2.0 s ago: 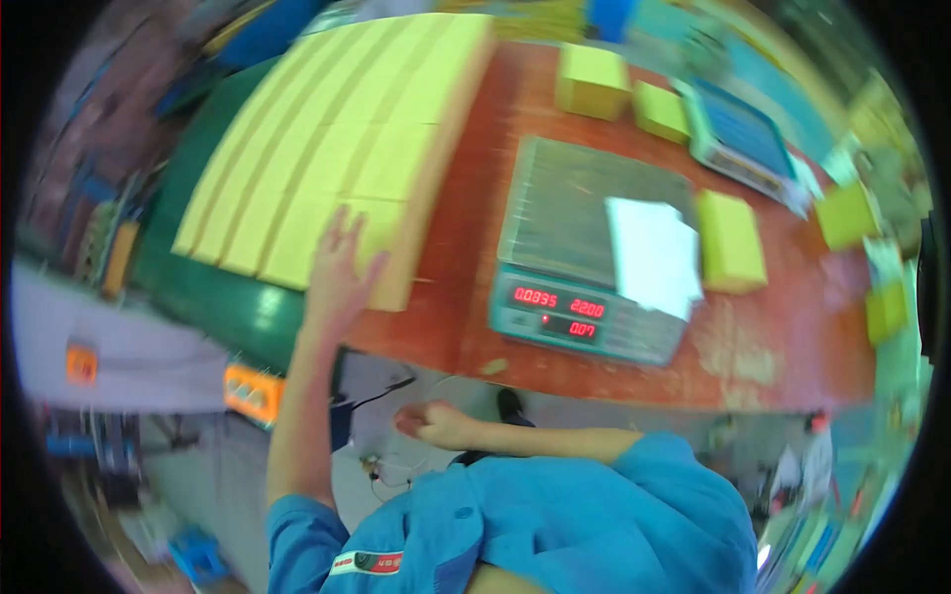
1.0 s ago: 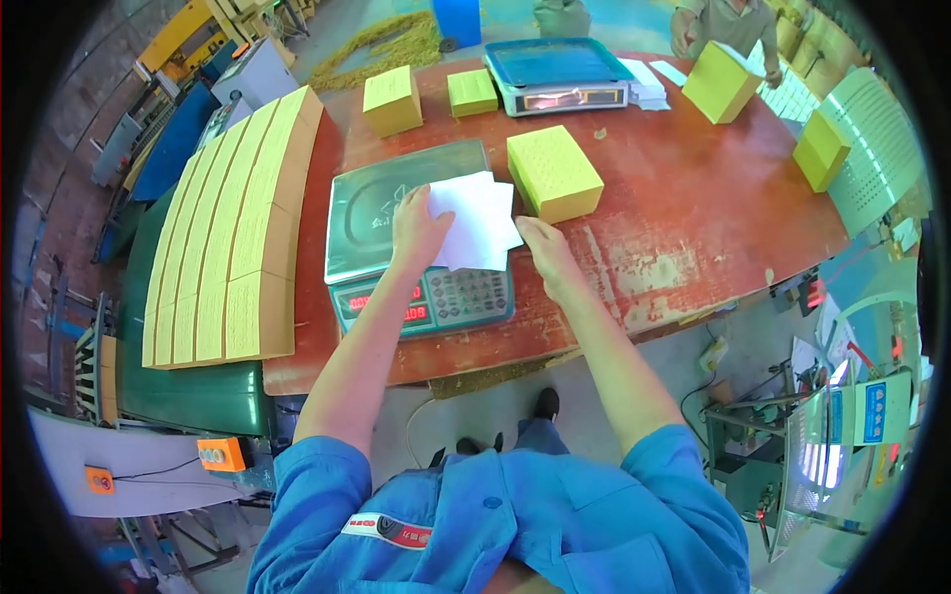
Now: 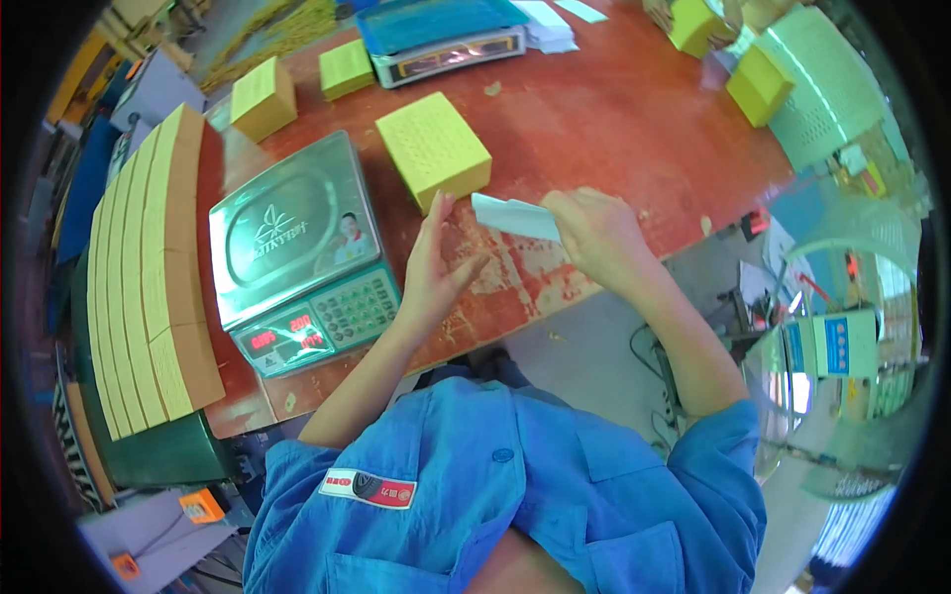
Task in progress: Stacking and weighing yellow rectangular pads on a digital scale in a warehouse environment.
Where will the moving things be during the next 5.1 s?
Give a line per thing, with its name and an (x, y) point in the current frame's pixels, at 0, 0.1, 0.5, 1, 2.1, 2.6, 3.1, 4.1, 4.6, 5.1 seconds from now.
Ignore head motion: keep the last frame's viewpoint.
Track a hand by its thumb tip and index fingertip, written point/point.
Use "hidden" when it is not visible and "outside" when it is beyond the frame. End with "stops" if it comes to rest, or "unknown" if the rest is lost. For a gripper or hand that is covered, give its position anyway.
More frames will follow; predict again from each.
white paper slips: (517, 218) (517, 234) (550, 241) (554, 233) hidden hidden hidden hidden hidden hidden
thick yellow paper stack: (186, 368) (186, 368) (186, 368) (186, 368) (186, 368) (186, 368) (188, 371) (186, 386) (199, 251) (201, 314)
left hand: (477, 259)/(443, 193) (502, 257)/(476, 197) (520, 251)/(520, 231) (515, 236)/(522, 225) (669, 258)/(671, 225) (628, 257)/(639, 226) (189, 360)/(158, 357) (188, 411)/(197, 370) (234, 290)/(266, 245) (184, 274)/(154, 270)
right hand: (561, 225)/(559, 214) (560, 237)/(553, 226) (590, 244)/(585, 216) (600, 252)/(606, 235) (633, 273)/(634, 267) (582, 342)/(579, 343) (436, 394)/(431, 394) (250, 428)/(203, 374) (270, 240)/(246, 187) (257, 284)/(220, 237)

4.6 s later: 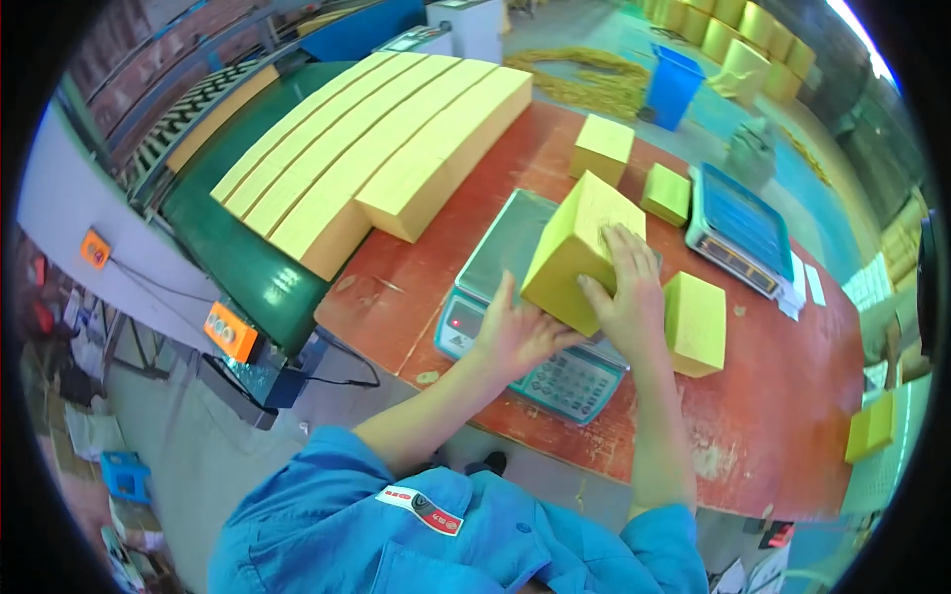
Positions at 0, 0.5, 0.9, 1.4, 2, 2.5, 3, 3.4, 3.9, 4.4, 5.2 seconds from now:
thick yellow paper stack: (584, 252) (566, 286) stops
thick yellow paper stack: (404, 196) (412, 199) (381, 280) (360, 324) (367, 356) (603, 193) (598, 201) (599, 201) (596, 192) (588, 198) (588, 198)
left hand: (500, 272)/(555, 273) (431, 195)/(408, 161) (392, 302)/(404, 249) (315, 344)/(346, 343) (320, 364)/(343, 343) (585, 143)/(586, 160) (581, 152)/(579, 168) (564, 142)/(570, 163) (547, 177)/(565, 185) (406, 347)/(406, 330) (421, 334)/(426, 319)
right hand: (583, 284)/(606, 234) (559, 306)/(578, 250) (390, 276)/(399, 233) (373, 320)/(388, 309) (433, 372)/(443, 351) (658, 204)/(631, 214) (645, 213)/(624, 224) (641, 216)/(623, 228) (653, 224)/(629, 213) (710, 442)/(712, 431) (685, 441)/(688, 432)

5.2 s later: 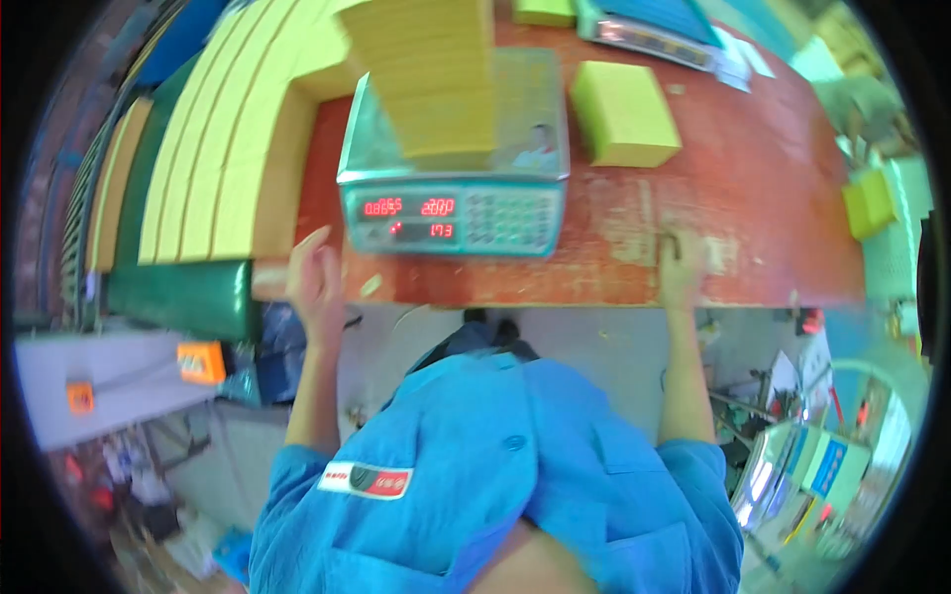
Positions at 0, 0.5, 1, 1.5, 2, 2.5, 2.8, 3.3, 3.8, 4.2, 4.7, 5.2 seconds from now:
teal digital scale with steel pan: (453, 171) (453, 171) (453, 171) (441, 183) (466, 180) (557, 206) (565, 201) (566, 192) stops
medium yellow paper stack: (624, 113) (624, 113) (624, 113) (629, 112) (682, 131) (730, 172) hidden hidden hidden hidden hidden hidden
left hand: (334, 253)/(331, 236) (621, 179)/(627, 165) (382, 140)/(379, 120) (340, 109)/(352, 111) (412, 111)/(418, 115) (493, 110)/(488, 102) (508, 109)/(496, 102) outside/(416, 14) outside (538, 12)/(535, 5) outside outside
right hand: (672, 241)/(671, 230) (671, 241)/(671, 235) (666, 254)/(664, 246) (594, 110)/(596, 81) (654, 129)/(646, 99) (692, 136)/(695, 114) (703, 121)/(703, 109) (742, 260)/(742, 252) (729, 310)/(726, 301) (722, 325)/(720, 310) (716, 311)/(718, 300) (718, 299)/(714, 293)

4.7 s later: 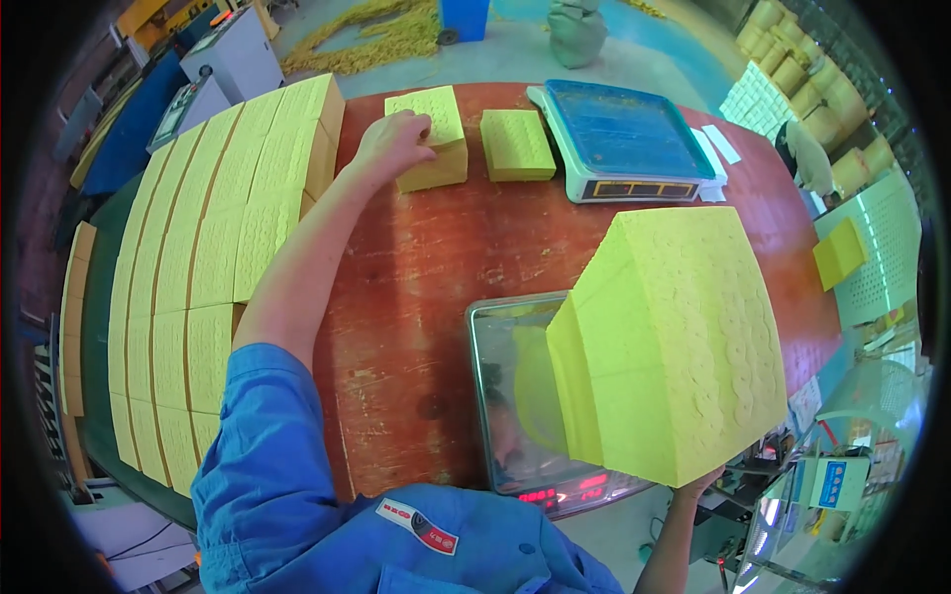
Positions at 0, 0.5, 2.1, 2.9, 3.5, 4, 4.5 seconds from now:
thin yellow paper pad: (423, 116) (405, 101) (689, 411) (663, 236) (638, 241) (754, 183) (404, 102)
left hand: (429, 153)/(420, 135) (381, 108)/(372, 110) (608, 558)/(593, 497) (630, 282)/(607, 314) (610, 292)/(593, 307) (805, 199)/(750, 180) (357, 117)/(357, 110)
right hand: (711, 444)/(711, 432) (714, 442)/(710, 437) (813, 470)/(808, 377) (746, 246)/(738, 200) (752, 261)/(724, 241) (796, 313)/(785, 292) (703, 420)/(701, 410)

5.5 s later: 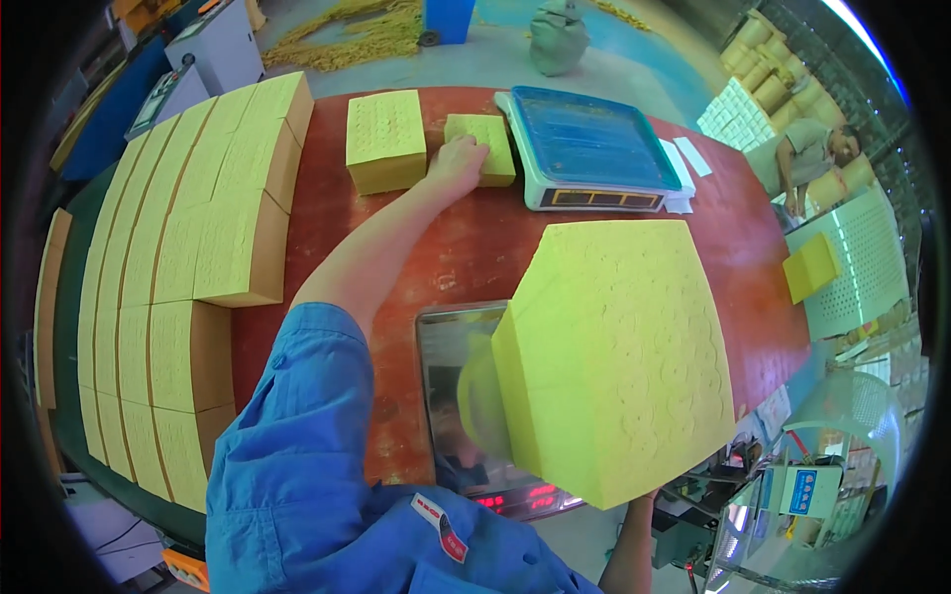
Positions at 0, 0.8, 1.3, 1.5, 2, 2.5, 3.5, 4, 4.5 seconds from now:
thin yellow paper pad: (480, 143) (426, 186) (404, 552) (428, 565) (536, 479) (624, 243) (608, 251) (608, 251) (596, 295)
left hand: (479, 167)/(481, 161) (361, 177)/(366, 159) outside/(375, 591) outside (438, 574)/(446, 529) (587, 273)/(555, 301) (534, 267)/(518, 322) (267, 474)/(293, 482) (323, 504)/(342, 505)
right hand: (656, 443)/(658, 438) (666, 441)/(666, 428) (487, 539)/(449, 539) (438, 566)/(414, 560) (659, 545)/(652, 474) (704, 266)/(687, 209) (723, 268)/(708, 227) (695, 407)/(686, 392) unknown

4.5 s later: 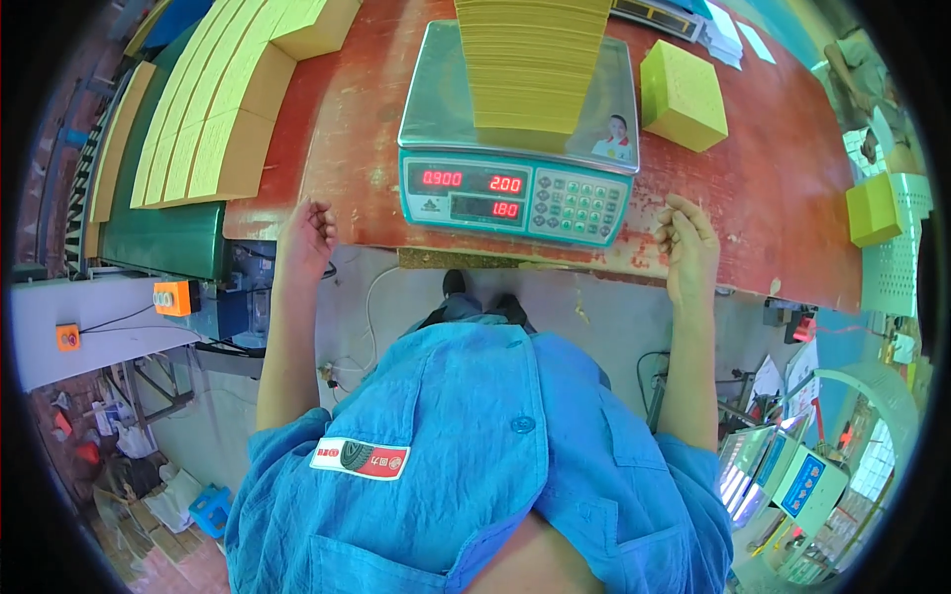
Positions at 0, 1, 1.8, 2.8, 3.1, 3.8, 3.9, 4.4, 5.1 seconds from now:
thick yellow paper stack: (528, 92) (502, 109) (762, 206) (855, 203) (859, 188) stops
thick yellow paper stack: (532, 22) (459, 19) (717, 124) (871, 179) (879, 177) stops
thin yellow paper pad: outside outside (767, 121) (883, 172) hidden hidden hidden hidden hidden
left hand: (305, 199)/(323, 206) outside (765, 89)/(753, 113) (881, 160)/(856, 143) (894, 208)/(890, 194) (300, 89)/(293, 95) (285, 99)/(285, 104) outside outside

